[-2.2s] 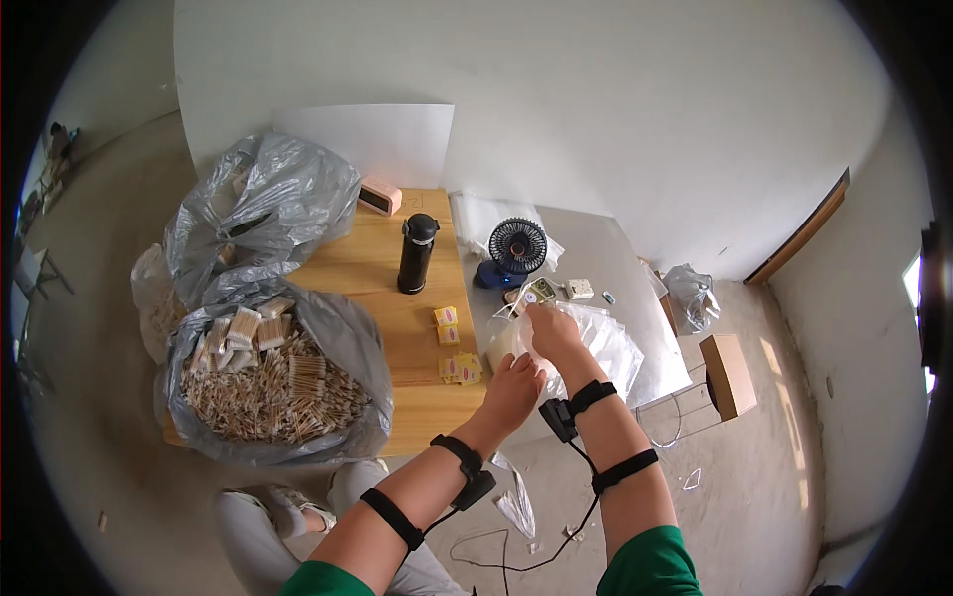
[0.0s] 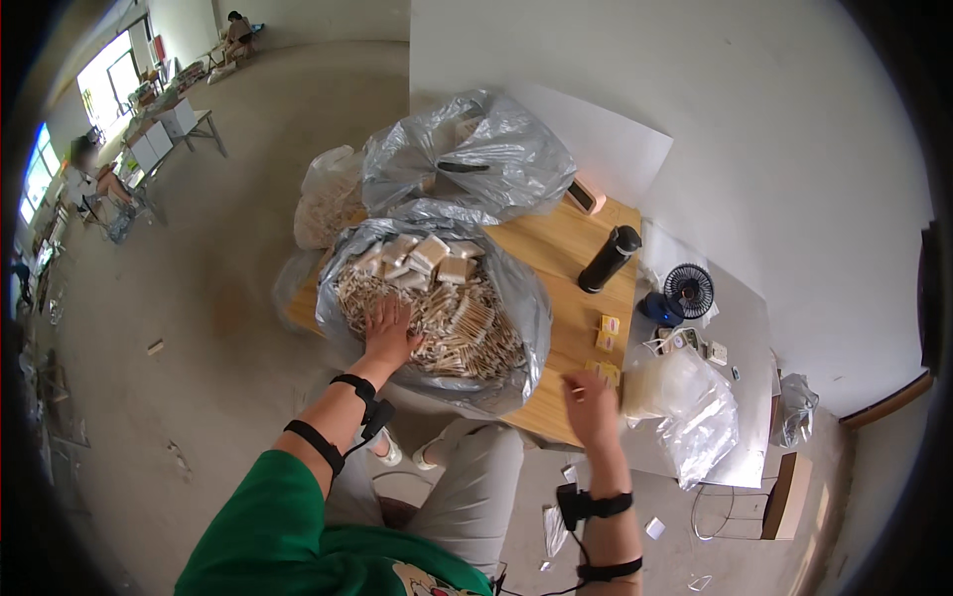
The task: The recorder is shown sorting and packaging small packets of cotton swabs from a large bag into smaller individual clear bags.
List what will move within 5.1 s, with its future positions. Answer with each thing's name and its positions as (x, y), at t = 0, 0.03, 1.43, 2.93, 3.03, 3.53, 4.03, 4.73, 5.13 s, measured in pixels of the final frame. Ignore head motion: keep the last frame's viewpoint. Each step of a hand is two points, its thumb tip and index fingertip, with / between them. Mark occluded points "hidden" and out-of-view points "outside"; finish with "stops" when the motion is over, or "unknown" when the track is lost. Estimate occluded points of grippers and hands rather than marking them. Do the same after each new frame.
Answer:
clear cotton swab packet: (454, 270) (454, 270) (455, 266) (483, 330) (483, 330) (440, 331) (425, 327) (435, 329) (439, 319)
left hand: (420, 336)/(411, 305) (417, 337)/(406, 305) (426, 349)/(431, 319) (464, 337)/(462, 342) (463, 335)/(462, 342) (449, 332)/(448, 336) (432, 336)/(428, 339) (432, 337)/(430, 334) (424, 316)/(418, 315)
right hand: (574, 383)/(575, 373) (551, 385)/(552, 374) (445, 294)/(448, 279) (502, 331)/(507, 316) (501, 332)/(508, 318) (448, 337)/(451, 324) (437, 342)/(437, 323) (450, 328)/(451, 318) (460, 335)/(462, 320)

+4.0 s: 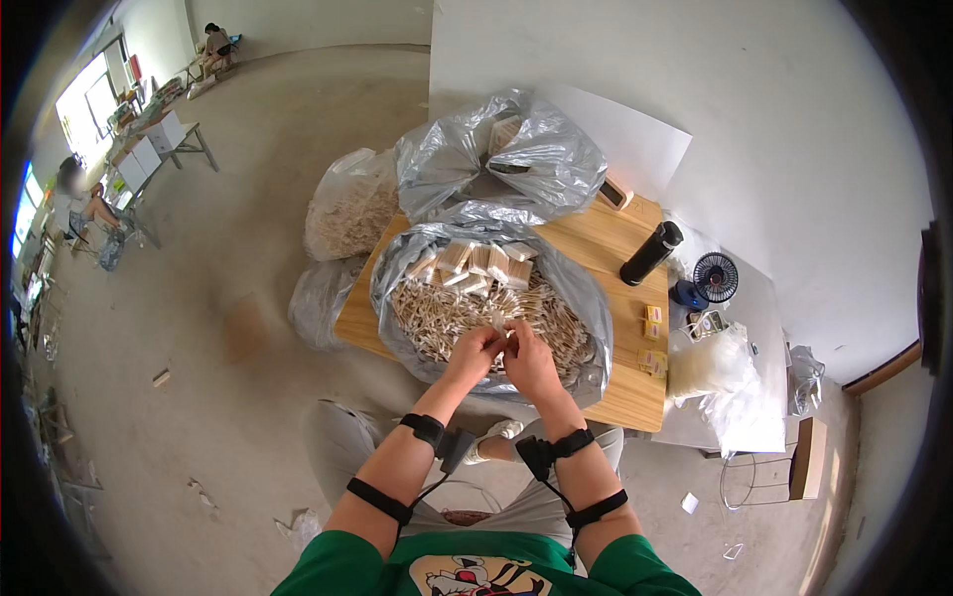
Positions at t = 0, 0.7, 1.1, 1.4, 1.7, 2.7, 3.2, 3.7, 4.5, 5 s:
clear cotton swab packet: (502, 332) (510, 334) (510, 323) (502, 321) (502, 326) (497, 325) (502, 333) (474, 323) (465, 326) (505, 336)
small yellow label: hidden hidden hidden hidden hidden hidden hidden (543, 324) (547, 306) (646, 359)
bunch of cotton swabs: hidden hidden hidden hidden hidden (501, 328) (504, 339) (529, 331) stops
left hand: (504, 341)/(498, 344) (504, 342)/(501, 339) (496, 321)/(486, 321) (498, 326)/(488, 314) (501, 323)/(494, 316) (475, 301)/(473, 314) (492, 315)/(481, 329) (451, 302)/(443, 318) (441, 306)/(438, 322) (486, 314)/(484, 330)
right hand: (512, 346)/(511, 327) (521, 331)/(522, 320) (525, 337)/(526, 322) (517, 321)/(518, 308) (516, 317)/(517, 319) (516, 329)/(515, 327) (521, 325)/(514, 333) (548, 316)/(546, 324) (564, 321)/(559, 306) (650, 357)/(648, 355)

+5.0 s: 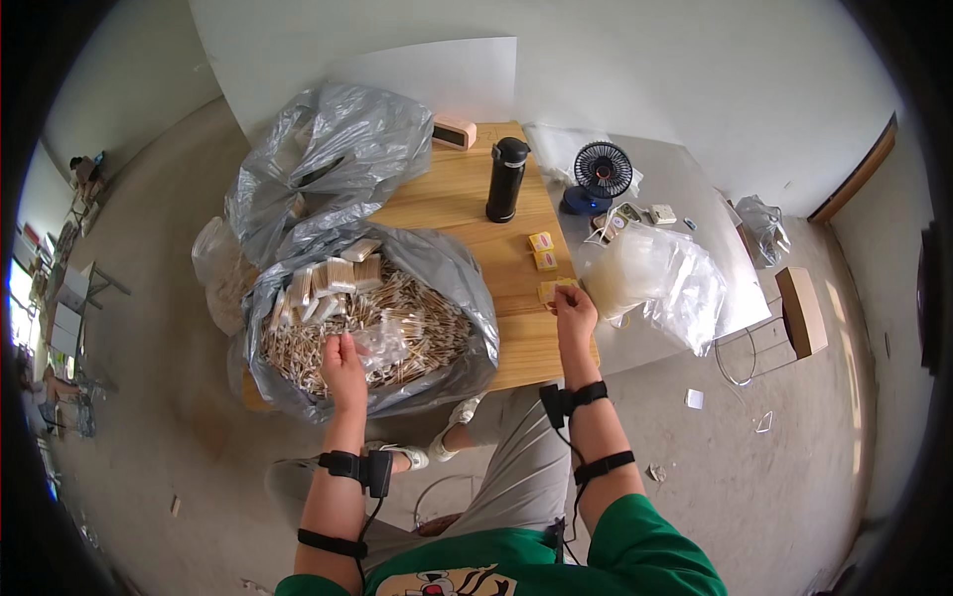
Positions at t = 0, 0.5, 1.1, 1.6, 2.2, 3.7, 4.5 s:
clear cotton swab packet: (380, 344) (501, 339) (547, 333) (561, 325) (560, 330) (552, 326) (551, 312)
left hand: (348, 333)/(356, 348) (457, 325)/(459, 338) (530, 356)/(527, 334) (547, 327)/(541, 299) (553, 329)/(549, 302) (546, 329)/(539, 301) (536, 320)/(532, 286)
right hand: (556, 292)/(555, 289) (553, 298)/(557, 296) (547, 331)/(556, 320) (562, 298)/(580, 286) (557, 305)/(569, 294) (554, 312)/(556, 292) (543, 312)/(546, 299)

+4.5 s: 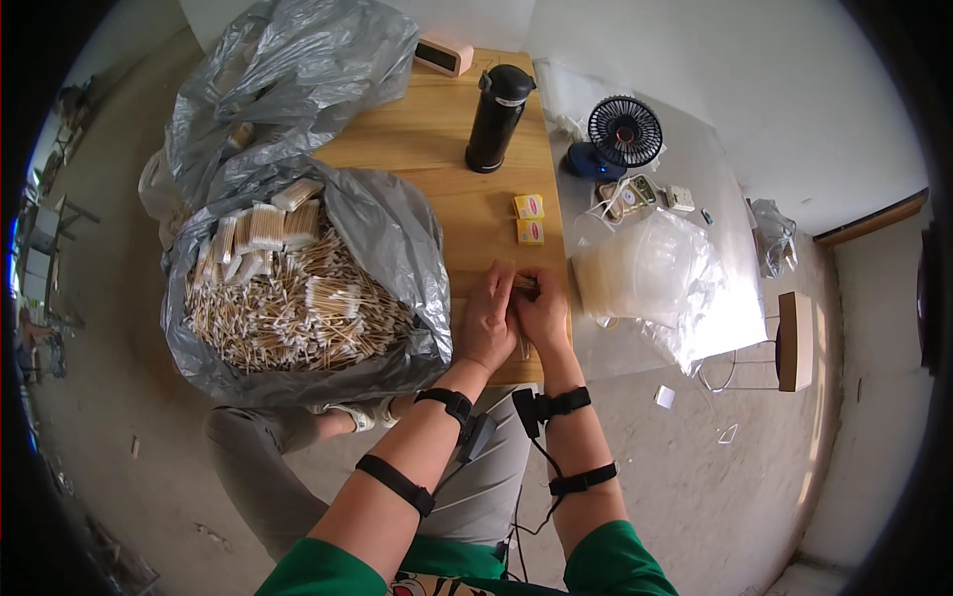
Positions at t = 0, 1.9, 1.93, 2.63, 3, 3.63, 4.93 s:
bunch of yellow labels: (524, 283) hidden hidden (527, 282) (514, 283) (530, 265) (530, 216)
left hand: (508, 304)/(509, 263) (516, 311)/(519, 270) (516, 311)/(519, 270) (514, 308)/(516, 268) (504, 293)/(499, 269) (505, 290)/(500, 286) (510, 291)/(506, 295)
right hand: (519, 293)/(525, 277) (529, 286)/(530, 265) (530, 286)/(530, 265) (537, 285)/(533, 274) (527, 289)/(525, 279) (536, 262)/(545, 261) (522, 210)/(550, 202)

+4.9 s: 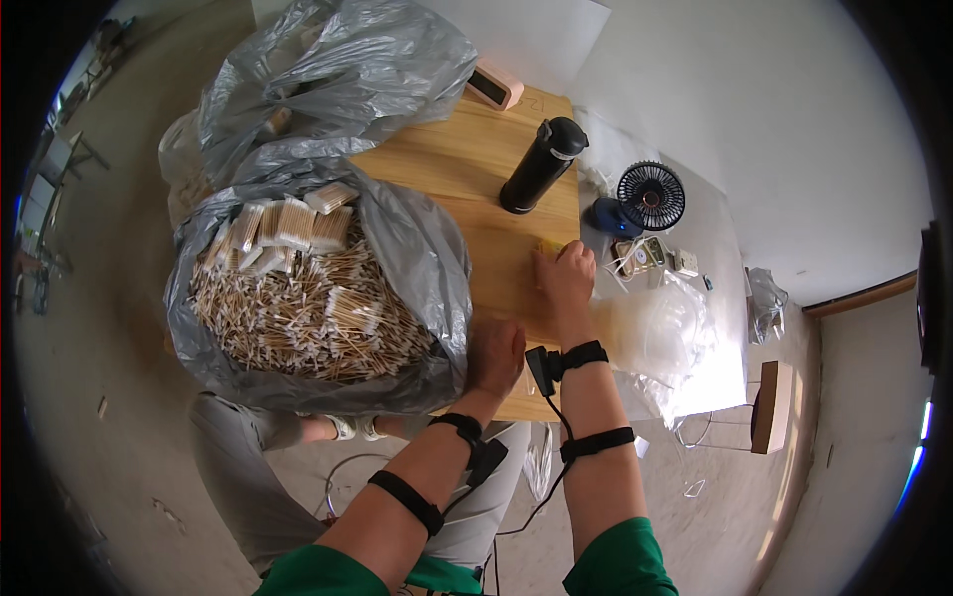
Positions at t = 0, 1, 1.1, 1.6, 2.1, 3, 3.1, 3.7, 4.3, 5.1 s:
clear cotton swab packet: (529, 375) (529, 375) (529, 375) (529, 375) (529, 375) (516, 350) (514, 350) (341, 393) (332, 420) (539, 316)
left hand: (521, 331)/(516, 334) (520, 340)/(523, 322) (527, 350)/(532, 340) (329, 342)/(329, 310) (289, 341)/(284, 303) (297, 339)/(288, 290) (297, 337)/(285, 293) (309, 392)/(314, 388) (305, 409)/(308, 396) (318, 327)/(303, 284)
right hand: (542, 254)/(570, 251) (533, 280)/(548, 262) (524, 309)/(527, 297) (353, 338)/(339, 317) (376, 311)/(375, 280) (524, 360)/(534, 368) (522, 360)/(532, 368) (383, 389)/(396, 377) (389, 390)/(390, 406) (566, 301)/(568, 312)

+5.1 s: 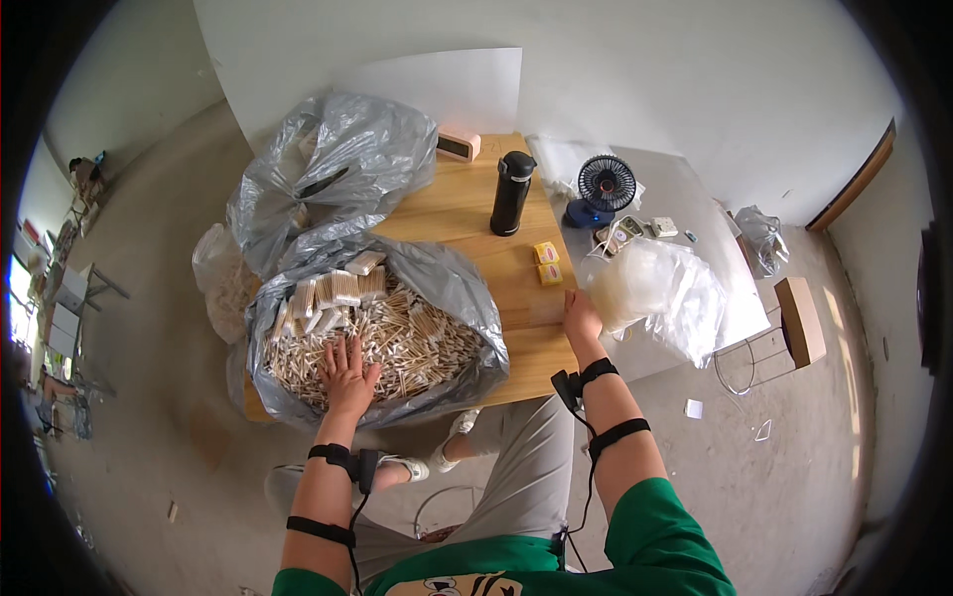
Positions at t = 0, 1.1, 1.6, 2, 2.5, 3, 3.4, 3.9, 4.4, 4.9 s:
clear cotton swab packet: (372, 283) (372, 283) (372, 283) (372, 283) (374, 300) (407, 365) (395, 376) (401, 381) (404, 385) (408, 388)
large open gray bag of cotton swabs: (375, 331) (393, 343) (392, 346) stops
right hand: (566, 290)/(572, 299) (538, 357)/(545, 336) (492, 325)/(512, 312) (397, 335)/(386, 310) (392, 301)/(395, 283) (417, 354)/(416, 340) (407, 375)/(406, 362) (411, 384)/(412, 367) (409, 385)/(415, 368) (420, 385)/(423, 368)

